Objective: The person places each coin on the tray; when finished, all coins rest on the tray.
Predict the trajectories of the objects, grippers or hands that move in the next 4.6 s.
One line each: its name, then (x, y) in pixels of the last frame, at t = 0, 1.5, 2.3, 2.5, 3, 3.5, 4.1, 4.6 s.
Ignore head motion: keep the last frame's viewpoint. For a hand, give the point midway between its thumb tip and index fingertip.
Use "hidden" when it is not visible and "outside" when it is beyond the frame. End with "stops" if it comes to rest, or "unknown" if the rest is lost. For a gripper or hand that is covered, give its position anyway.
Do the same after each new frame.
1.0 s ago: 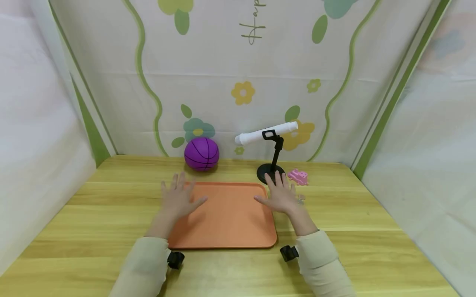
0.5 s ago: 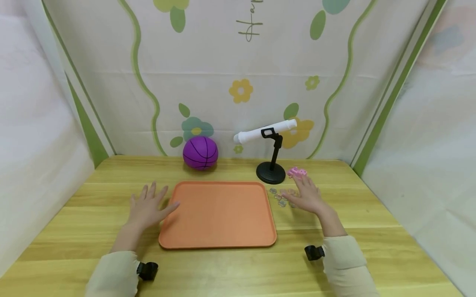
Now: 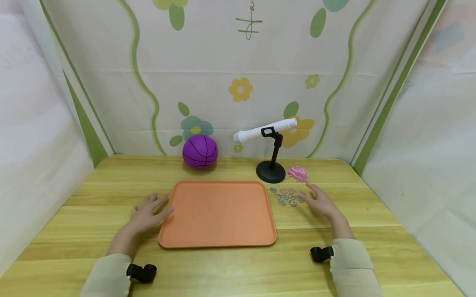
silver coin: (300, 199) (300, 199) (300, 199) (300, 199) (300, 198) (299, 196) (294, 195) (276, 183)
right hand: (305, 190) (301, 198) (302, 199) (302, 199) (301, 198) (301, 198) (298, 195) (277, 183)

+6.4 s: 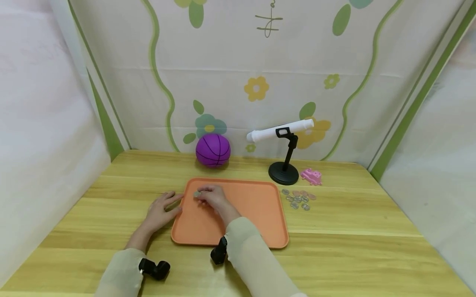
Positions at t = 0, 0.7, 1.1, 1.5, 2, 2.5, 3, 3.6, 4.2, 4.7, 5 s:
right hand: (195, 194) (191, 198) (195, 192) (209, 181) (242, 177) (290, 186) (309, 196) (312, 204) (307, 209) stops

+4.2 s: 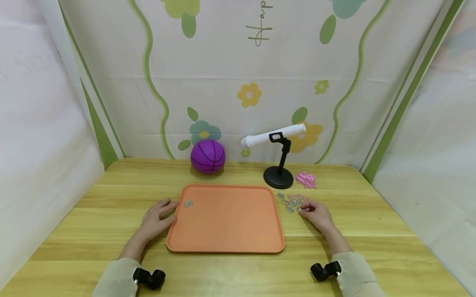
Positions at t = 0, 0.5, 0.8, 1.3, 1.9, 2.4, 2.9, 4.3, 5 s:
silver coin: (300, 210) (301, 210) (300, 210) (301, 208) (290, 195) (254, 183) (218, 189) (205, 203) (204, 204)
right hand: (302, 211) (302, 212) (302, 212) (301, 210) (290, 195) (255, 183) (219, 189) (203, 204) (207, 195)

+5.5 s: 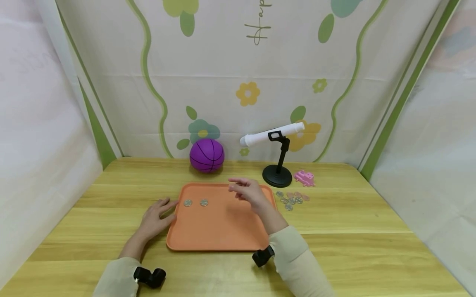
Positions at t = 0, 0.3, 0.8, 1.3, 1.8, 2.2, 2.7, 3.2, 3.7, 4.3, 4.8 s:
silver coin: (289, 207) (289, 207) (289, 207) (289, 207) (289, 207) (289, 207) (289, 207) (289, 207) (290, 206) (280, 195) (247, 188)
right hand: (228, 184) (252, 181) (281, 188) (293, 198) (294, 202) (291, 206) (290, 208) (290, 209) (289, 208) (283, 195) (247, 185)

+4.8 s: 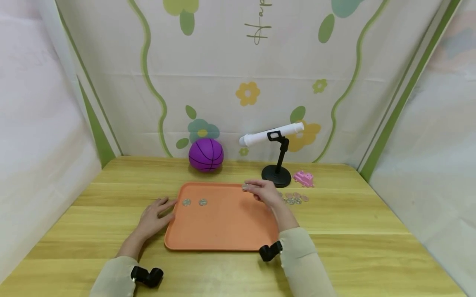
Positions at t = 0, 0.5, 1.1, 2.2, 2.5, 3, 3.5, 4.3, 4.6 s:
silver coin: (245, 188) (220, 195) (218, 202) stops
right hand: (246, 185) (221, 194) (218, 199) (231, 191) (248, 184) (280, 183) (304, 189) (309, 196) (306, 197)

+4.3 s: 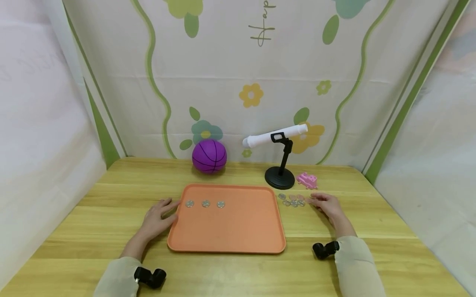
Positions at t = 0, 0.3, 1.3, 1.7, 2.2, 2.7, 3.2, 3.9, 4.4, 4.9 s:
copper coin: (309, 200) (309, 200) (310, 202) (308, 199) (280, 187) (248, 192) (238, 201) (237, 204) stops
right hand: (313, 198) (310, 199) (311, 202) (308, 198) (281, 186) (248, 190) (238, 198) (237, 203) (236, 203) (240, 198)

